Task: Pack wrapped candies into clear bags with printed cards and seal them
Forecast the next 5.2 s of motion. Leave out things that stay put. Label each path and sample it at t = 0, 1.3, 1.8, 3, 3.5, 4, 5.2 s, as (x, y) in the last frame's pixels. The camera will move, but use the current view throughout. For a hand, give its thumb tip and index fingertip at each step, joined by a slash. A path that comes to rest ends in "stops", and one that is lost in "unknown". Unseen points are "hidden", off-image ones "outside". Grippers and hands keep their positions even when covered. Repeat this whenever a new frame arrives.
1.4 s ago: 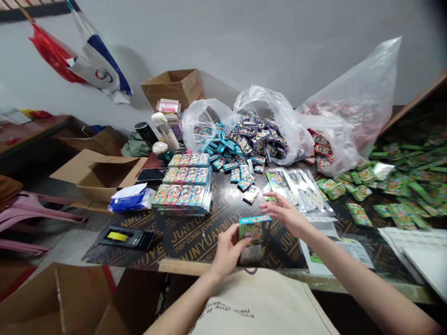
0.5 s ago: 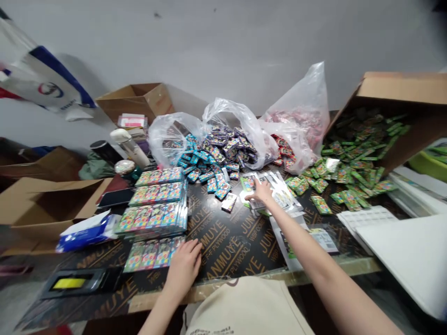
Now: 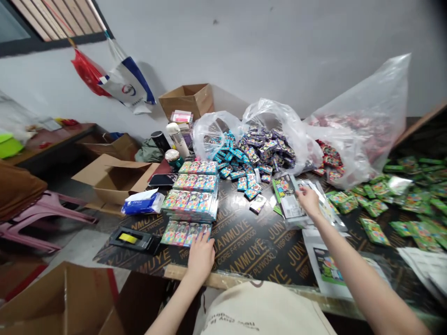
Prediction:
clear candy bag with printed card: (288, 197) (258, 243) (256, 248) (266, 224) (274, 237) (274, 249) (252, 226)
left hand: (211, 247)/(217, 240) (266, 236)/(274, 230) (271, 241)/(278, 230) (261, 231)/(257, 219) (269, 243)/(269, 232) (265, 230)/(267, 222) (229, 226)/(222, 217)
right hand: (297, 191)/(298, 189) (266, 226)/(269, 213) (271, 245)/(269, 231) (267, 238)/(262, 228) (284, 205)/(273, 208) (282, 226)/(279, 221) (271, 225)/(271, 214)

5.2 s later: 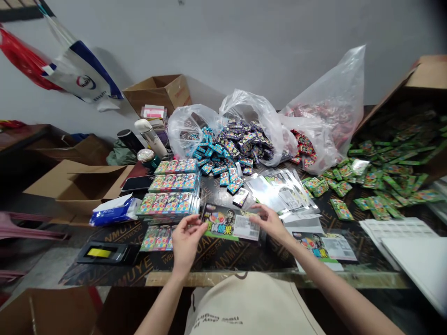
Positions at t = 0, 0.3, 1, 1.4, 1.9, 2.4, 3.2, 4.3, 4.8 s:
clear candy bag with printed card: (231, 223) (227, 227) (229, 227) (233, 228) (240, 229) (235, 234) (240, 235) hidden hidden
blue wrapped candy: (235, 185) (234, 186) (261, 221) (265, 225) (267, 224) hidden hidden hidden hidden
purple wrapped candy: (240, 197) (240, 197) (240, 197) (240, 197) (240, 197) (240, 197) (266, 232) hidden hidden
left hand: (208, 226)/(201, 218) (214, 238)/(211, 224) (245, 236)/(242, 204) (247, 240)/(240, 204) (250, 243)/(246, 206) (247, 247)/(243, 210) (248, 246)/(247, 210) unknown
right hand: (251, 218)/(251, 208) (232, 194)/(239, 174) (268, 231)/(257, 210) (271, 238)/(260, 215) (272, 239)/(260, 212) (244, 204)/(247, 184) (271, 247)/(259, 213) (296, 149)/(296, 136) (293, 143)/(299, 148)

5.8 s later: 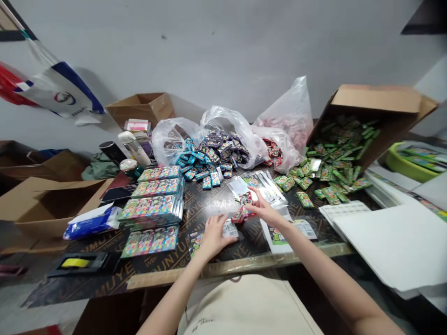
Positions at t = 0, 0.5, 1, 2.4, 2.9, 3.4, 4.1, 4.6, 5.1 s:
clear candy bag with printed card: (214, 237) (210, 235) (210, 235) (214, 227) (219, 223) (212, 232) (214, 233) (218, 220) (231, 225)
red wrapped candy: (240, 215) (237, 220) (234, 223) (240, 227) hidden hidden hidden hidden hidden
red wrapped candy: (247, 207) (245, 217) (245, 222) (250, 229) stops
green wrapped candy: hidden hidden hidden hidden (302, 191) (249, 209) (246, 221) (235, 212) (227, 208)
left hand: (234, 238)/(231, 216) (234, 213)/(238, 216) (234, 217)/(235, 217) (224, 243)/(222, 209) (227, 235)/(225, 206) (243, 211)/(245, 215) (225, 249)/(224, 215) (227, 234)/(218, 204) (217, 207)/(224, 208)
right hand: (248, 207)/(247, 189) (241, 234)/(245, 197) (240, 234)/(235, 205) (245, 240)/(239, 213) (280, 197)/(286, 185) (259, 211)/(257, 202) (249, 232)/(245, 209) (242, 224)/(247, 196) (235, 198)/(239, 190)

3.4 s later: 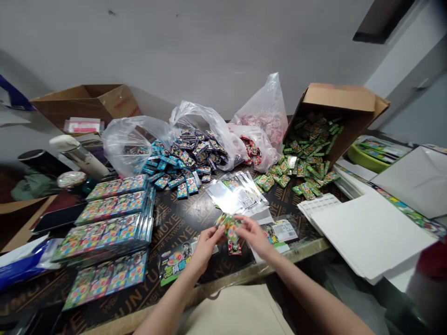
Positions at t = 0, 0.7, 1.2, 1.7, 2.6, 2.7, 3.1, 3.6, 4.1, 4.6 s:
clear candy bag with printed card: (186, 260) (189, 258) (192, 245) (206, 252) (211, 253) (212, 254) (218, 250) (216, 249) (212, 254) (211, 258)
green wrapped candy: (229, 223) (226, 237) (213, 229) (203, 226) hidden hidden hidden hidden hidden hidden
left hand: (222, 228)/(225, 229) (204, 272)/(202, 232) (205, 256)/(192, 222) (191, 229)/(200, 226) (207, 225)/(205, 227) (207, 227)/(206, 229) (202, 232)/(218, 225) (211, 229)/(219, 226) (211, 231)/(212, 230) (210, 235)/(209, 234)
right hand: (240, 225)/(237, 213) (230, 249)/(225, 223) (222, 245)/(226, 209) (212, 214)/(217, 201) (217, 220)/(217, 220) (218, 221)/(217, 221) (248, 207)/(244, 201) (254, 212)/(252, 213) (247, 205)/(247, 207) (207, 229)/(213, 227)

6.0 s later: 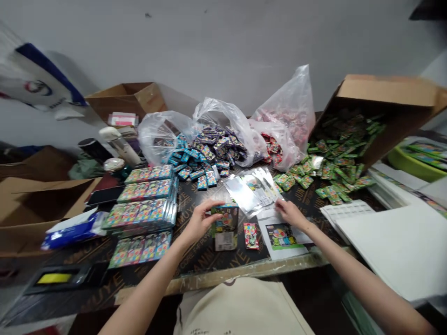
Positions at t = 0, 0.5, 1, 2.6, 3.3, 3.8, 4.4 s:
clear candy bag with printed card: (225, 227) (218, 245) (217, 244) (133, 251) stops
clear candy bag with printed card: hidden hidden (235, 193) (241, 194) (213, 229) (217, 244) (219, 242)
left hand: (222, 215)/(226, 204) (220, 222)/(222, 218) (221, 224)/(223, 224) (155, 257)/(164, 246) (213, 230)/(225, 217) (221, 251)/(228, 226) (217, 232)/(222, 226)
right hand: (277, 206)/(274, 208) (231, 216)/(229, 202) (232, 218)/(229, 207) (239, 193)/(241, 195) (224, 223)/(233, 220) (226, 243)/(223, 224) (221, 223)/(219, 220)

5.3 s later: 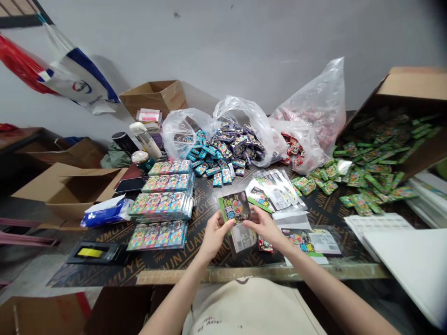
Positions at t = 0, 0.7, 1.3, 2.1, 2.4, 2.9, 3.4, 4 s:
clear candy bag with printed card: (237, 221) (249, 237) (250, 239) (223, 226) (214, 226) (213, 229) (221, 223) (224, 220)
blue wrapped candy: hidden (218, 179) (218, 179) (218, 179) (218, 179) (217, 192) (248, 210) hidden
left hand: (237, 223)/(236, 214) (241, 220)/(243, 212) (246, 219)/(244, 220) (198, 219)/(195, 216) (197, 234)/(196, 234) (233, 232)/(226, 209) (236, 228)/(228, 199) (239, 228)/(230, 197)
right hand: (246, 218)/(243, 210) (255, 211)/(252, 209) (256, 217)/(253, 217) (237, 227)/(236, 214) (220, 197)/(219, 179) (221, 200)/(216, 185) (254, 223)/(248, 200) (249, 206)/(246, 191)

